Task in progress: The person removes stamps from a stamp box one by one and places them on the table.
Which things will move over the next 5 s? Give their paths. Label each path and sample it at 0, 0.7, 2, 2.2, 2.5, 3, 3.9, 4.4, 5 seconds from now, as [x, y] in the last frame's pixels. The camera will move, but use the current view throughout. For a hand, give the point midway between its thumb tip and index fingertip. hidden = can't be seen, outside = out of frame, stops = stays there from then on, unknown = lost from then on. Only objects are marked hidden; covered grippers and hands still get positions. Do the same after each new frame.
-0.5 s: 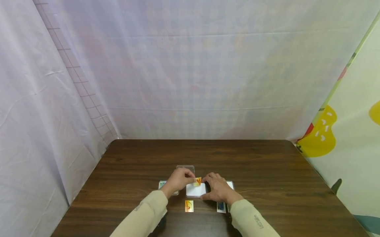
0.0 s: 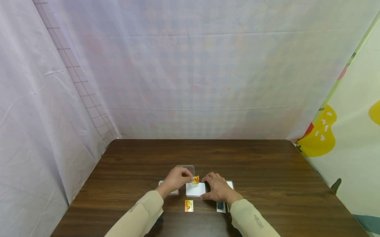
orange-yellow stamp: [195, 180] [194, 184] [200, 207] stops
left hand: [198, 177] [197, 181] [203, 203] [203, 202] [203, 201] [203, 201] [200, 192] [194, 181] [186, 172]

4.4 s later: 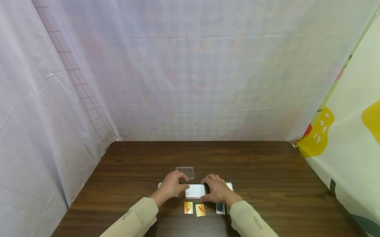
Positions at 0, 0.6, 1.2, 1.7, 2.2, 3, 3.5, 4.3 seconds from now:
left hand: [194, 183] [186, 173] [185, 170] [185, 171] [186, 171] [186, 172] [186, 170] [192, 173]
right hand: [206, 190] [205, 189] [205, 189] [205, 190] [206, 190] [205, 189] [205, 186] [209, 174]

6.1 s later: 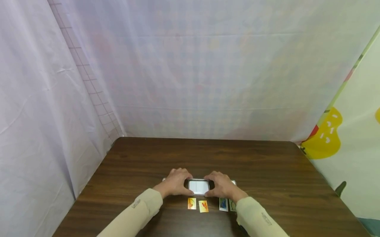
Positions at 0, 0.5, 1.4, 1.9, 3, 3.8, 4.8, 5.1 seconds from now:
left hand: [198, 185] [198, 186] [199, 185] [198, 183] [182, 179] [172, 180] stops
right hand: [209, 185] [209, 185] [210, 186] [209, 183] [205, 179] [196, 178] [187, 181] [186, 182]

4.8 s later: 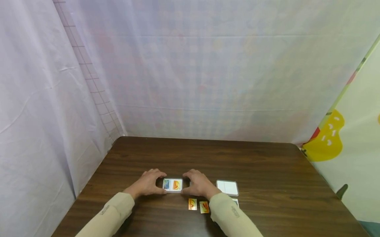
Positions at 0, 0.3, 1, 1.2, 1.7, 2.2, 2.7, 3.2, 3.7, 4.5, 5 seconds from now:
clear plastic box lid: [173, 185] [173, 185] [173, 185] [173, 185] [173, 185] [173, 184] [173, 184] [171, 182] [165, 180] [153, 178] [148, 177]
left hand: [172, 182] [173, 183] [173, 183] [174, 183] [174, 183] [175, 183] [174, 183] [172, 180] [167, 179] [156, 177] [150, 177]

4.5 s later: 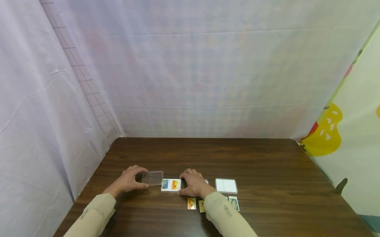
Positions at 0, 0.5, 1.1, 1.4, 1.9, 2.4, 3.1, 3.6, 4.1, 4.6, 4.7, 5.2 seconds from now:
clear plastic box lid: [152, 178] [146, 178] stops
left hand: [155, 177] [148, 177] [147, 177] [147, 174] [155, 170] [164, 171] [169, 175] [169, 177] stops

